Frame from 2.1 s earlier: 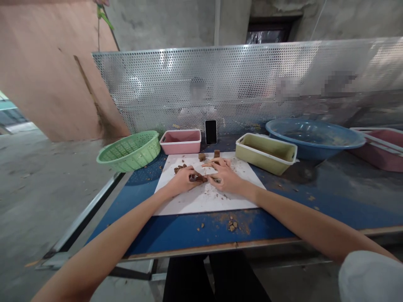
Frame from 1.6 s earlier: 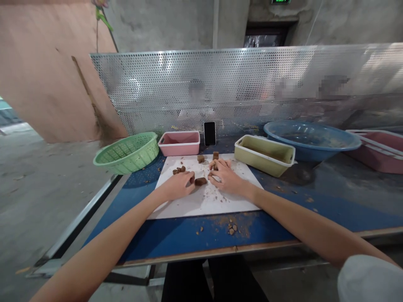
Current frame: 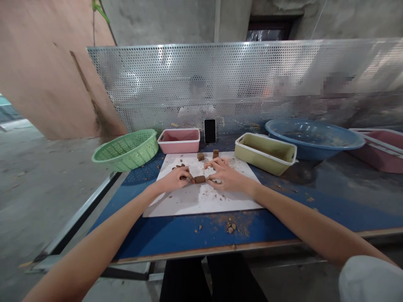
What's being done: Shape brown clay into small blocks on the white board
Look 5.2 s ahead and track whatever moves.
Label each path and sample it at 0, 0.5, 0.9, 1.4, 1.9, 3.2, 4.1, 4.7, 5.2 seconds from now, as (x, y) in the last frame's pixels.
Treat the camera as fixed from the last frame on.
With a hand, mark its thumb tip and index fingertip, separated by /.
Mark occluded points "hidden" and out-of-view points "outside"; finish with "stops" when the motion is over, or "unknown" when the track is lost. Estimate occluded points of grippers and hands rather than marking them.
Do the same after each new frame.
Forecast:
soft brown clay lump: hidden hidden hidden hidden hidden (173, 160) (163, 154) (194, 170) (194, 173)
left hand: (185, 182)/(195, 185) (187, 176)/(191, 176) (181, 168)/(185, 169) (182, 168)/(186, 170) (194, 179)/(198, 176) (184, 168)/(183, 164) (167, 151)/(168, 153) (199, 174)/(199, 158) (199, 176)/(200, 160)
right hand: (207, 182)/(210, 185) (207, 181)/(205, 184) (205, 174)/(207, 178) (202, 175)/(206, 180) (202, 186)/(202, 188) (204, 174)/(205, 179) (203, 176)/(204, 181) (200, 179)/(193, 167) (200, 181)/(202, 177)

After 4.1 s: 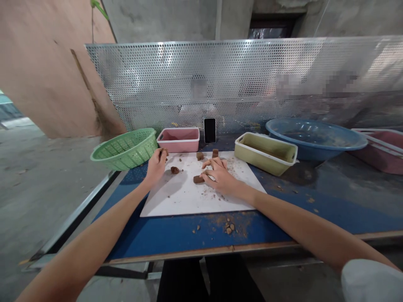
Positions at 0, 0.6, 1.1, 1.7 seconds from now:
soft brown clay lump: (162, 154) (193, 170) (193, 173) (170, 158)
left hand: (166, 150)/(167, 152) (197, 174)/(198, 157) (198, 176)/(199, 160) (178, 158)/(175, 150)
right hand: (202, 175)/(203, 181) (199, 179)/(192, 166) (198, 181)/(201, 177) (204, 171)/(206, 171)

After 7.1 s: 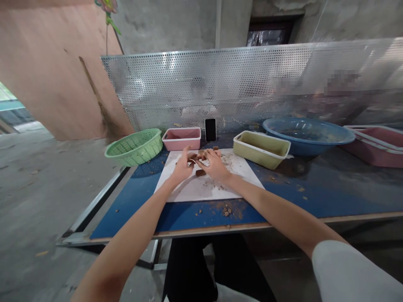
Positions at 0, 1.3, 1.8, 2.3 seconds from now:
soft brown clay lump: (194, 158) (186, 157) (185, 158) (181, 151)
left hand: (196, 164)/(195, 148) (182, 147)/(187, 148) (182, 148)/(186, 148) (179, 147)/(183, 148)
right hand: (196, 161)/(198, 160) (259, 151)/(257, 150) (258, 144)/(258, 145) (251, 132)/(254, 136)

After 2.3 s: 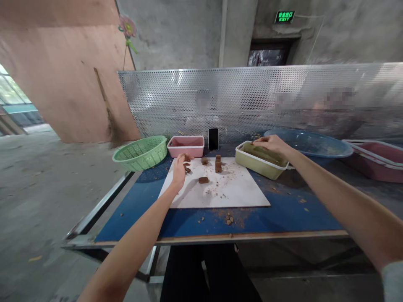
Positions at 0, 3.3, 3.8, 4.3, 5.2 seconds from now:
soft brown clay lump: (187, 159) (210, 166) (213, 163) (213, 156) (202, 165)
left hand: (186, 154)/(189, 156) (200, 148)/(203, 134) (199, 153)/(212, 139) (218, 156)/(209, 143) (201, 159)/(202, 158)
right hand: (254, 143)/(256, 146) (206, 153)/(207, 137) (221, 146)/(221, 138) unknown

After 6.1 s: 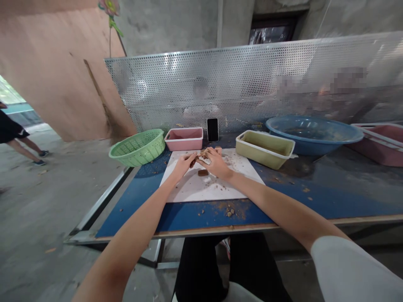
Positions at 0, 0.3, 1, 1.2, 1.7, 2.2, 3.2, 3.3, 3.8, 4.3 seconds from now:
right hand: (197, 159)/(198, 158) (197, 160)/(199, 160) (197, 161)/(197, 164) (197, 160)/(199, 165) (197, 158)/(200, 157) (197, 159)/(199, 158) (198, 158)/(198, 162) (199, 158)/(198, 162) (200, 158)/(200, 162) (204, 152)/(204, 153)

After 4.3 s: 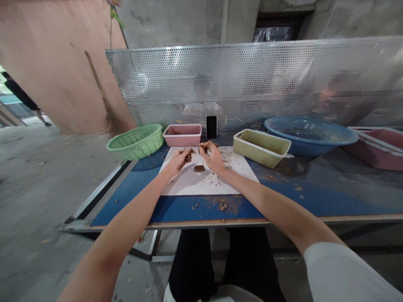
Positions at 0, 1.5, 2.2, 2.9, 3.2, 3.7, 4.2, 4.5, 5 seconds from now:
right hand: (200, 147)/(200, 148) (194, 153)/(193, 152) (194, 153)/(191, 153) (196, 151)/(198, 157) (194, 154)/(195, 159) (194, 155)/(193, 159) (191, 158)/(197, 159) (191, 159)/(194, 161) (195, 153)/(196, 156)

